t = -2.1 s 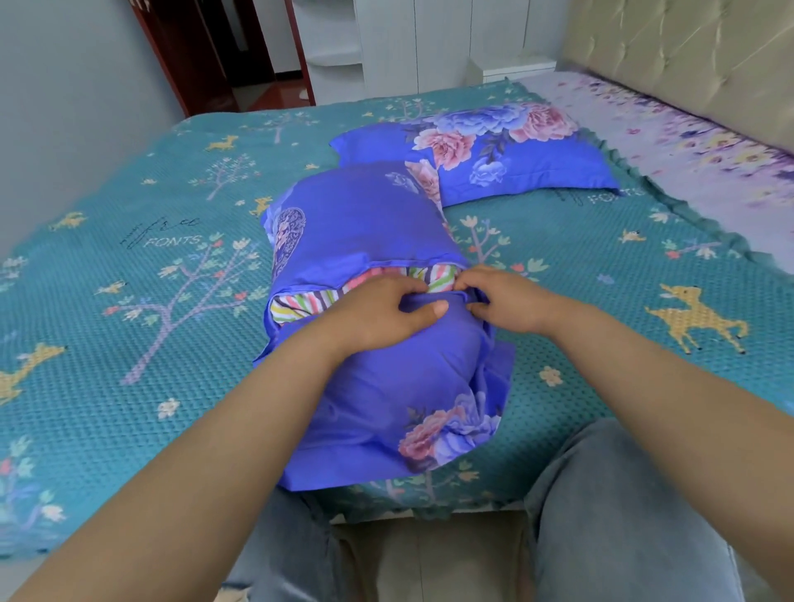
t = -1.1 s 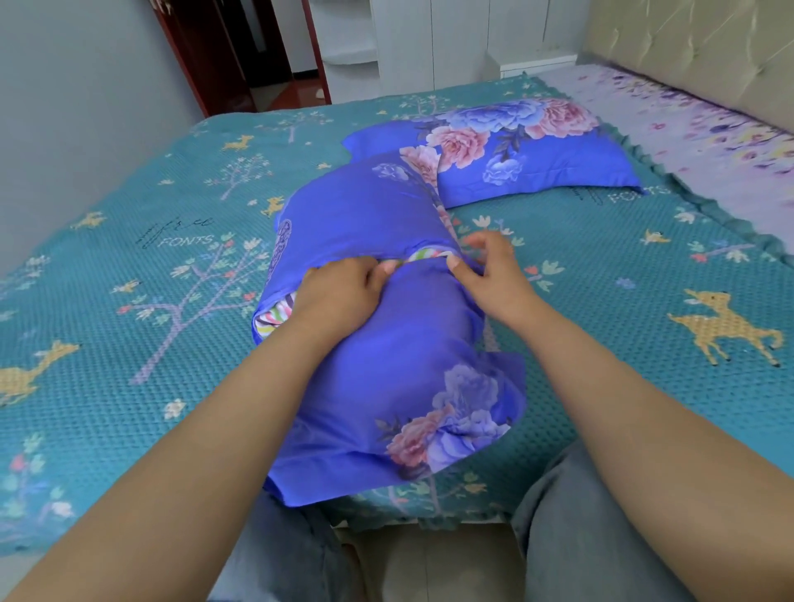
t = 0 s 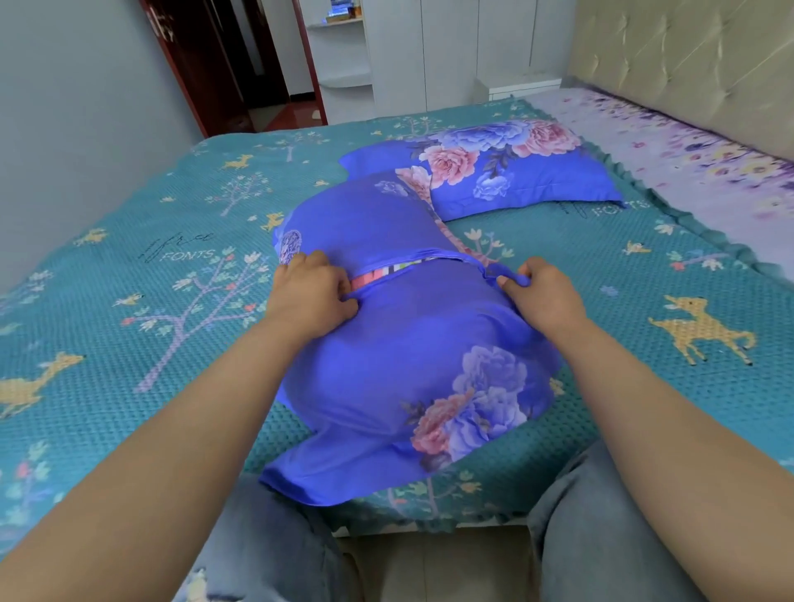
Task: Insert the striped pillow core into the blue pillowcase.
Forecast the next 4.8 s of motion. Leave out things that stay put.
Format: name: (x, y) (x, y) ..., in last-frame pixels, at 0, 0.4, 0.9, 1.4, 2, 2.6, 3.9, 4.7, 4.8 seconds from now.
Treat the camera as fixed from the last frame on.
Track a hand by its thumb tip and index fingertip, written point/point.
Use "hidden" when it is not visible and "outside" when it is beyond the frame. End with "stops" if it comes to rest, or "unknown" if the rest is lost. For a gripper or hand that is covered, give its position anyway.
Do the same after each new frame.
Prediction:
blue floral pillowcase: (399, 317) (393, 295) (379, 311) (382, 319) (375, 315) (372, 316) (377, 315) stops
striped pillow core: (382, 273) (371, 277) (356, 281) (333, 300) (337, 293) (339, 293) (359, 296) (347, 295) (347, 292)
left hand: (348, 300)/(339, 294) (332, 257)/(329, 246) (337, 297)/(328, 295) (318, 326)/(305, 336) (316, 320)/(292, 318) (320, 388)/(301, 380) (318, 348)/(311, 361) (343, 413)/(335, 366) (345, 385)/(327, 364)
right hand: (500, 278)/(518, 287) (516, 276)/(534, 271) (416, 317)/(414, 287) (408, 284)/(473, 272) (349, 305)/(359, 304) (334, 352)/(352, 347) (359, 326)/(369, 326) (346, 326)/(354, 326) (345, 331)/(352, 331)

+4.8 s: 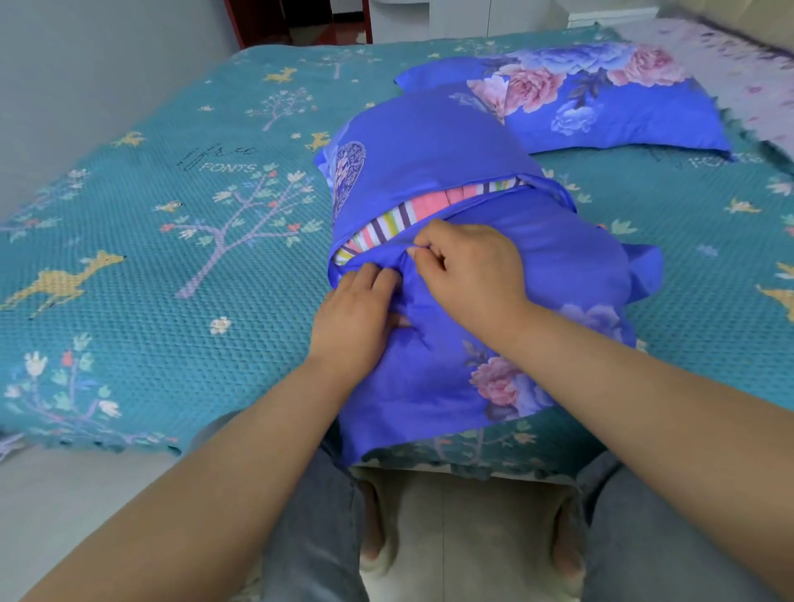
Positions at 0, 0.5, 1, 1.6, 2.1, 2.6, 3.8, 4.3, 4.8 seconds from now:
blue floral pillowcase: (457, 242) (463, 240) (457, 250) (467, 244) (459, 239) (456, 243) (468, 231) (477, 244) (489, 244)
striped pillow core: (424, 206) (428, 206) (412, 219) (424, 210) (414, 205) (419, 209) (432, 197) (447, 194) (434, 200)
left hand: (406, 313)/(387, 289) (387, 294)/(389, 299) (403, 328)/(398, 327) (366, 340)/(368, 322) (381, 310)/(359, 297) (354, 304)/(354, 311) (382, 269)/(373, 285) (398, 238)/(396, 233) (570, 312)/(547, 250)
right hand: (420, 249)/(428, 251) (388, 403)/(416, 347) (395, 377)/(404, 389) (393, 334)/(399, 303) (401, 330)/(404, 316) (376, 323)/(390, 317) (384, 240)/(396, 244) (556, 214)/(569, 237) (594, 321)/(593, 329)

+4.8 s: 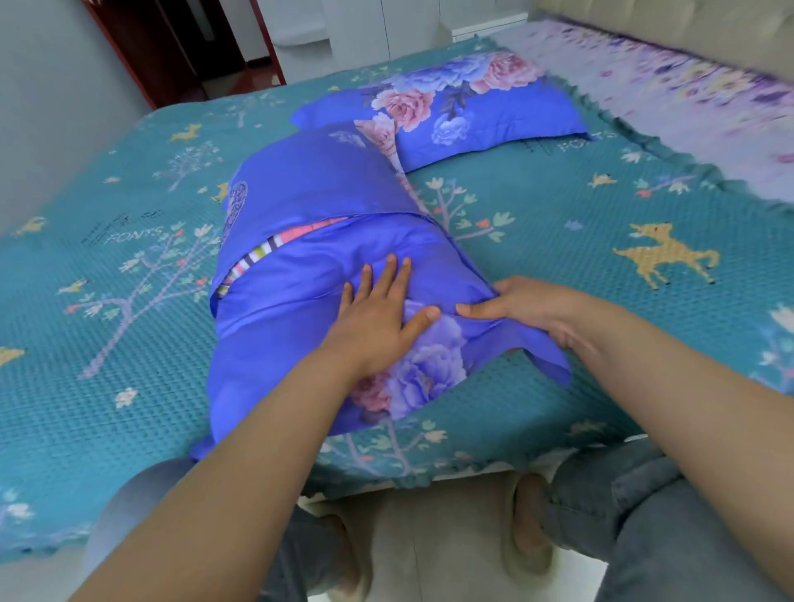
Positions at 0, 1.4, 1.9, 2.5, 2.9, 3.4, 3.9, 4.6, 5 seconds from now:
blue floral pillowcase: (347, 267) (338, 272) (323, 265) (334, 276) (337, 270) (340, 272) (325, 260) (347, 260) (342, 255)
striped pillow core: (283, 238) (286, 251) (257, 246) (290, 253) (284, 250) (279, 252) (225, 257) (292, 246) (291, 242)
left hand: (433, 312)/(408, 260) (418, 313)/(401, 338) (345, 273)/(332, 285) (408, 310)/(389, 315) (407, 306)/(391, 293) (392, 296)/(387, 286) (226, 297)/(222, 301) (298, 382)/(283, 393) (320, 388)/(312, 367)
right hand: (452, 316)/(455, 323) (401, 266)/(416, 269) (396, 332)/(394, 313) (410, 378)/(438, 343) (407, 369)/(427, 345) (417, 296)/(450, 303) (377, 205)/(399, 200) (314, 396)/(321, 358) (313, 386)/(333, 377)

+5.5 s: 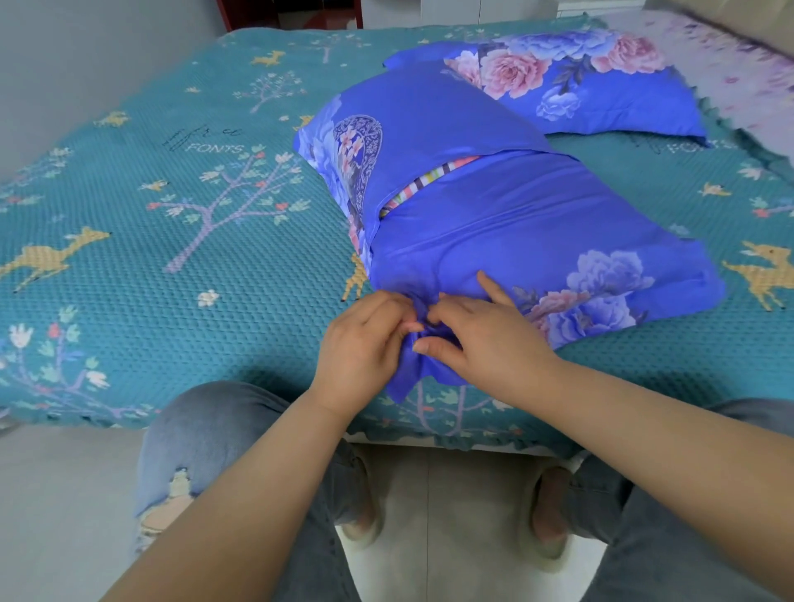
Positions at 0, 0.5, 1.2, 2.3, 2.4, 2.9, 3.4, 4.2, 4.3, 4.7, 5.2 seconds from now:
blue floral pillowcase: (478, 199) (473, 198) (476, 197) (475, 190) (477, 193) (474, 192) (468, 203) (456, 226) (455, 223) (462, 206) (462, 205)
striped pillow core: (428, 179) (423, 185) (427, 179) (418, 180) (420, 182) (431, 172) (411, 198) (417, 186) (424, 184) hidden hidden
left hand: (412, 311)/(408, 320) (413, 279)/(418, 279) (361, 229)/(373, 238) (412, 241)/(387, 266) (417, 245)/(388, 265) (422, 251)/(416, 255) (408, 302)/(412, 300) (406, 222)/(392, 198) (409, 220)/(397, 197) (404, 218)/(401, 208) (381, 185)/(376, 185)
right hand: (415, 337)/(439, 327) (436, 286)/(443, 296) (437, 308)/(455, 284) (409, 295)/(430, 277) (407, 328)/(428, 294) (410, 352)/(447, 291) (409, 325)/(406, 311) (463, 196)/(438, 170) (467, 198)/(453, 180) (432, 138)/(427, 133) (422, 213)/(436, 164)

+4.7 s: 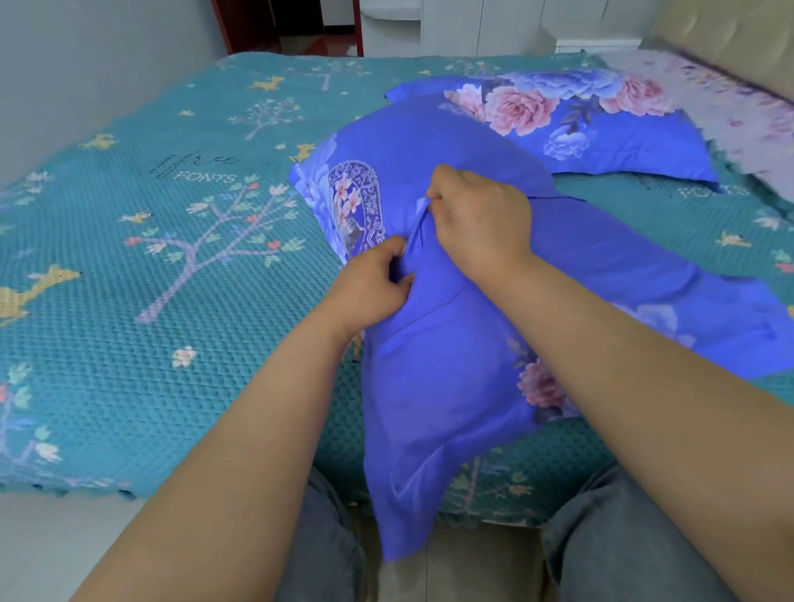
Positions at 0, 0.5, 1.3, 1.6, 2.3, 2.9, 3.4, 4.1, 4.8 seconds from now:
blue floral pillowcase: (478, 267) (475, 262) (482, 261) (481, 260) (484, 265) (473, 275) (485, 267) (540, 202) (549, 176)
left hand: (411, 276)/(408, 266) (385, 236)/(378, 235) (408, 219)/(387, 243) (393, 257)/(381, 266) (420, 226)/(422, 216) (354, 319)/(365, 311) (393, 257)/(415, 299) outside/(533, 53) (510, 203)/(513, 162)
right hand: (445, 192)/(439, 185) (432, 271)/(447, 217) (403, 297)/(413, 239) (411, 275)/(414, 243) (478, 262)/(465, 225) (542, 225)/(547, 224) (581, 226)/(606, 213) (697, 254)/(720, 220) (537, 182)/(549, 136)

